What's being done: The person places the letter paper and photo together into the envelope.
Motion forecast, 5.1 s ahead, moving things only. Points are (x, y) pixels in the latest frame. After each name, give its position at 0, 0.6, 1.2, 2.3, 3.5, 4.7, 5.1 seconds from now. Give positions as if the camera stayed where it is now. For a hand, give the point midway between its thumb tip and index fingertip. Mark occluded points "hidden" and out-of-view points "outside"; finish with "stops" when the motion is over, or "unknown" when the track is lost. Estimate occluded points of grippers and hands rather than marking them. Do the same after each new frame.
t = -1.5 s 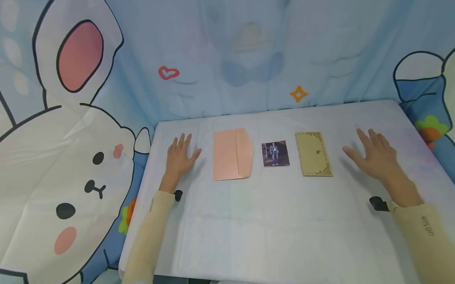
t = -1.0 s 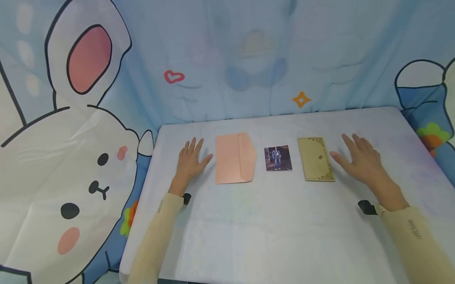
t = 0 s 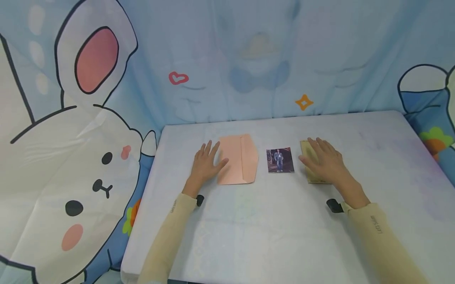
left hand: (236, 150) (246, 152) (256, 158) (255, 158) unknown
right hand: (314, 147) (286, 153) (265, 161) (261, 166) stops

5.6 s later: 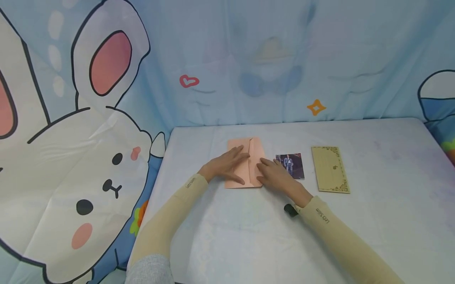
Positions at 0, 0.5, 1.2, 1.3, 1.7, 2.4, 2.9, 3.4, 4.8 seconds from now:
small dark photo: (290, 166) (290, 166) (290, 166) (290, 166) (290, 166) (290, 166) (291, 166) (291, 166) (279, 165)
right hand: (269, 170) (271, 170) (280, 165) (282, 164) (291, 162) (305, 160) (306, 160) (312, 157) (299, 154)

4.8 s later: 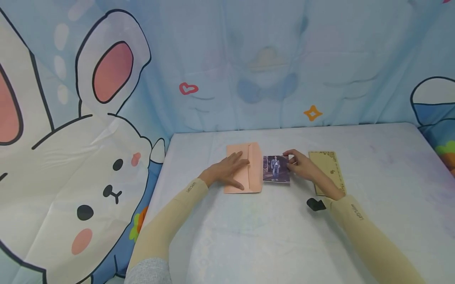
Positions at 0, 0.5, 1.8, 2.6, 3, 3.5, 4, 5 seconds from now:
small dark photo: (277, 169) (271, 169) (260, 171) (253, 171) (252, 171) (250, 172) hidden hidden
right hand: (296, 159) (292, 158) (279, 160) (271, 160) (268, 159) (265, 161) (261, 161) (265, 163)

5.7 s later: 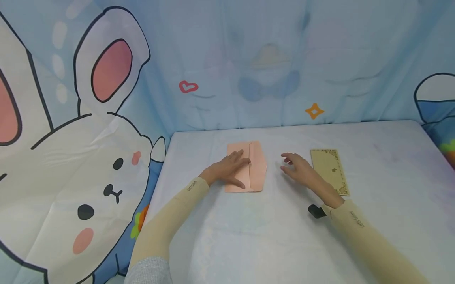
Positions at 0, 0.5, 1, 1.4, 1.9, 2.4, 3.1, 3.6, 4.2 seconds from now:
folded tan letter paper: (330, 172) (330, 172) (330, 172) (330, 172) (330, 171) (329, 172) (322, 172) (310, 171) (293, 169)
right hand: (293, 160) (327, 154) (336, 155) (337, 154) (338, 155) (350, 152) (345, 153) (330, 151) (311, 148)

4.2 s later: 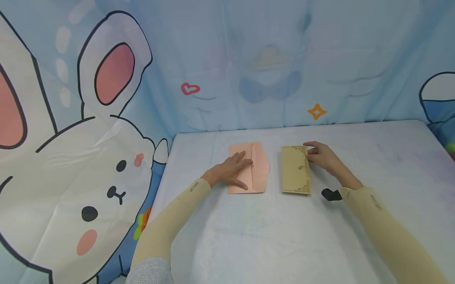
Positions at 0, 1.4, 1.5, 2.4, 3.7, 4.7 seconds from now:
folded tan letter paper: (296, 170) (266, 169) (266, 169) (263, 166) (255, 169) hidden
right hand: (314, 149) (287, 149) (286, 149) (284, 146) (271, 156) (267, 160)

